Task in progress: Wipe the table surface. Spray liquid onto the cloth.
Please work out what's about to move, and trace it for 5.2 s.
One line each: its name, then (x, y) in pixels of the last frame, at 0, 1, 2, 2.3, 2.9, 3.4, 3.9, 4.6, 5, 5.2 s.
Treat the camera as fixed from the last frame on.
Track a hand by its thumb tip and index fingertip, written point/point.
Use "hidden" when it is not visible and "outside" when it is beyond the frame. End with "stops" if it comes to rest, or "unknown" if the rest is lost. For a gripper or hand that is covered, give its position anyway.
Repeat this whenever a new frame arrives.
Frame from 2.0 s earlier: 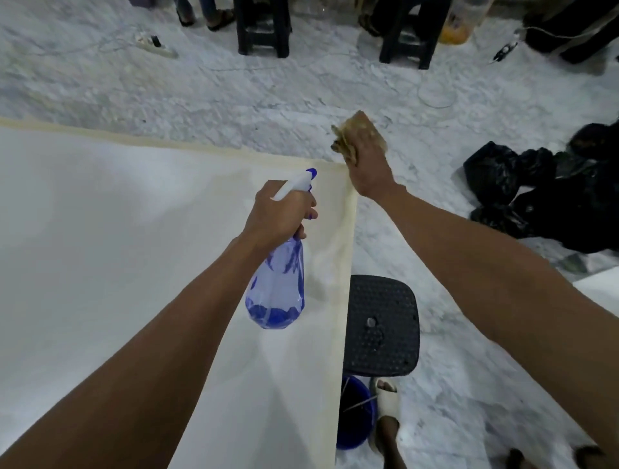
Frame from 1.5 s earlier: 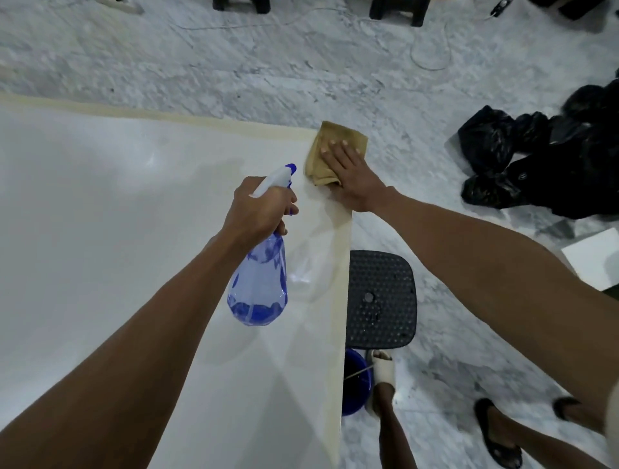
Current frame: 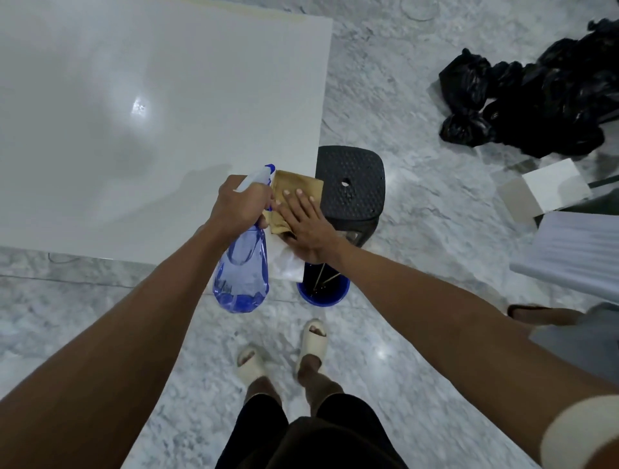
blue spray bottle: (245, 251) (196, 374) (308, 125) (324, 91) (302, 25) (282, 48) (292, 51) (322, 58) (308, 106) (302, 139)
folded tan cloth: (294, 201) (306, 295) (386, 96) (378, 87) (318, 27) (314, 23) (317, 23) (315, 54) (311, 84) (307, 103)
left hand: (265, 188)/(269, 205) (248, 288)/(244, 320) (352, 53)/(347, 82) (352, 21)/(352, 47) outside (288, 1)/(297, 12) (302, 11)/(311, 18) (335, 8)/(325, 24) (316, 60)/(323, 69) (317, 91)/(317, 103)
right hand: (280, 232)/(282, 202) (338, 281)/(310, 276) (421, 75)/(389, 82) (400, 66)/(374, 73) (299, 34)/(313, 39) (289, 35)/(313, 13) (300, 30)/(312, 19) (294, 67)/(304, 56) (296, 85)/(300, 84) (288, 113)/(295, 101)

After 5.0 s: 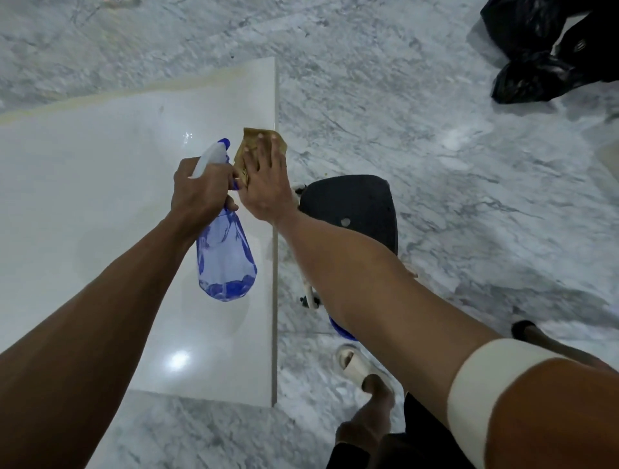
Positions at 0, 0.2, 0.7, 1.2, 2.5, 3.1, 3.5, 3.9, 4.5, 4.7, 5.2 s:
blue spray bottle: (222, 232) (218, 281) (218, 371) (213, 463) outside (485, 453) (528, 227) outside outside outside outside
folded tan cloth: (260, 154) (260, 178) (261, 252) (256, 315) outside (601, 286) outside outside outside outside outside
left hand: (221, 172)/(230, 180) (222, 221)/(229, 230) (221, 315)/(233, 318) (208, 405)/(223, 404) outside (559, 352)/(570, 360) (566, 97)/(567, 123) outside outside outside outside
right hand: (237, 170)/(252, 154) (236, 202)/(249, 176) (235, 280)/(244, 249) (236, 345)/(248, 307) outside/(315, 461) outside/(596, 242) outside/(608, 46) outside outside outside outside

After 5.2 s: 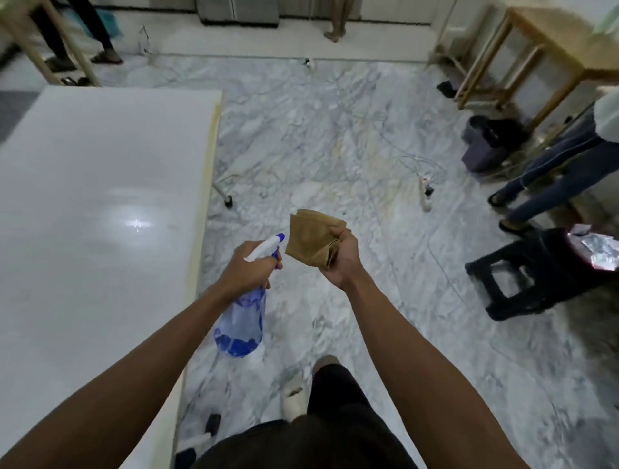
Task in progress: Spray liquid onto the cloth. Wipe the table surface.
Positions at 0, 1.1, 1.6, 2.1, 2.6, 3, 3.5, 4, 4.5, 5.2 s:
blue spray bottle: (246, 306) (181, 120) (178, 85) (178, 102) (176, 117) (183, 145) (187, 246) (133, 338) (60, 435) outside
folded tan cloth: (314, 238) (208, 78) (220, 72) (208, 92) (206, 97) (202, 125) (191, 176) (185, 216) (177, 261) (156, 387)
left hand: (272, 256)/(276, 264) (193, 87)/(191, 92) (181, 61)/(182, 66) (173, 84)/(178, 88) (169, 101)/(173, 102) (170, 123)/(174, 128) (158, 219)/(165, 223) (101, 305)/(109, 303) (31, 388)/(41, 384) outside
right hand: (333, 231)/(315, 224) (219, 71)/(206, 72) (217, 65)/(214, 76) (205, 104)/(204, 99) (203, 107)/(198, 105) (200, 135)/(193, 133) (189, 190)/(183, 185) (182, 237)/(176, 223) (173, 288)/(167, 268) (137, 429)/(144, 392)

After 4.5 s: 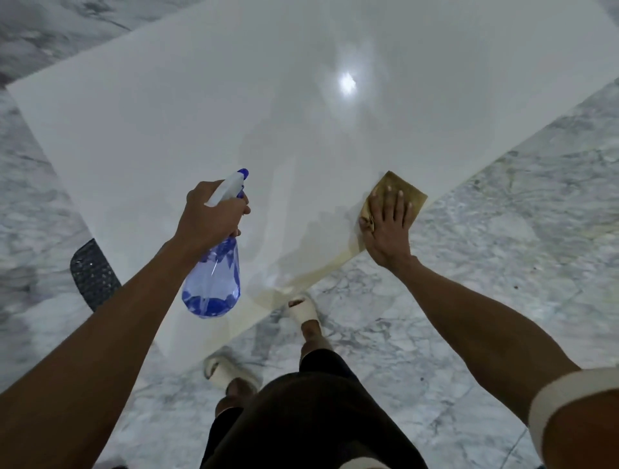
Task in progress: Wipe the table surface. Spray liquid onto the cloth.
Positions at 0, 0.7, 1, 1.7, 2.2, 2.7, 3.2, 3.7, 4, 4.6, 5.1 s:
blue spray bottle: (217, 257) (88, 325) (41, 354) outside outside (262, 411) (481, 327) outside outside outside outside
folded tan cloth: (393, 202) (279, 280) (226, 315) (141, 356) (161, 397) (434, 414) outside outside outside outside outside
left hand: (235, 200)/(241, 203) (130, 281)/(140, 283) (84, 317)/(95, 317) (20, 357)/(35, 354) (54, 373)/(54, 380) (368, 419)/(367, 436) (600, 324)/(590, 329) outside outside outside outside
right hand: (364, 219)/(377, 196) (243, 290)/(269, 266) (186, 325)/(215, 298) (106, 358)/(137, 333) (202, 443)/(177, 389) outside/(463, 409) outside outside outside outside outside

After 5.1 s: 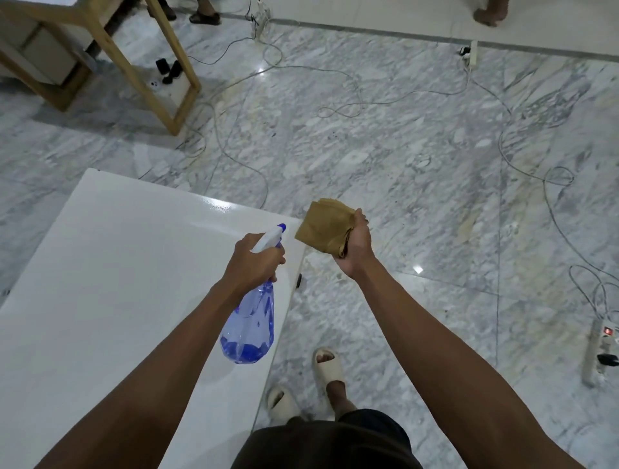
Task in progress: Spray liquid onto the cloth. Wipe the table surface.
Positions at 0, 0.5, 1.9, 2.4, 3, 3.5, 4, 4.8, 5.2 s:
blue spray bottle: (252, 306) (227, 315) (234, 350) (220, 420) outside outside outside outside outside
folded tan cloth: (326, 227) (305, 218) (296, 236) (278, 294) (257, 365) (228, 457) outside outside outside
left hand: (276, 246)/(278, 255) (247, 260)/(252, 265) (254, 307)/(260, 307) (249, 369)/(252, 365) (220, 460)/(225, 465) outside outside outside outside
right hand: (358, 211)/(331, 214) (287, 231)/(299, 219) (278, 257)/(288, 236) (261, 319)/(272, 292) (236, 395)/(252, 359) outside/(222, 448) outside outside outside

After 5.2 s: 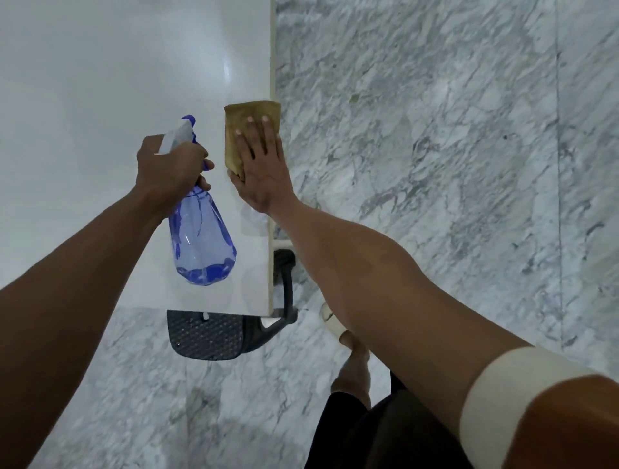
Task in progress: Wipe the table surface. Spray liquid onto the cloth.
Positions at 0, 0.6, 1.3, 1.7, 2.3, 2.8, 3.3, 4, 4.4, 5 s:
blue spray bottle: (198, 215) (200, 314) (193, 383) (194, 414) outside outside outside outside outside outside
folded tan cloth: (252, 134) (251, 212) (250, 285) (250, 323) (212, 394) (9, 443) outside outside outside outside
left hand: (193, 158)/(198, 153) (200, 269)/(203, 255) (198, 340)/(195, 318) (201, 370)/(205, 358) (135, 426)/(147, 428) outside outside outside outside outside
right hand: (233, 172)/(245, 136) (231, 248)/(242, 212) (235, 323)/(243, 284) (242, 356)/(248, 322) (218, 395)/(209, 369) outside outside outside outside outside/(9, 263)

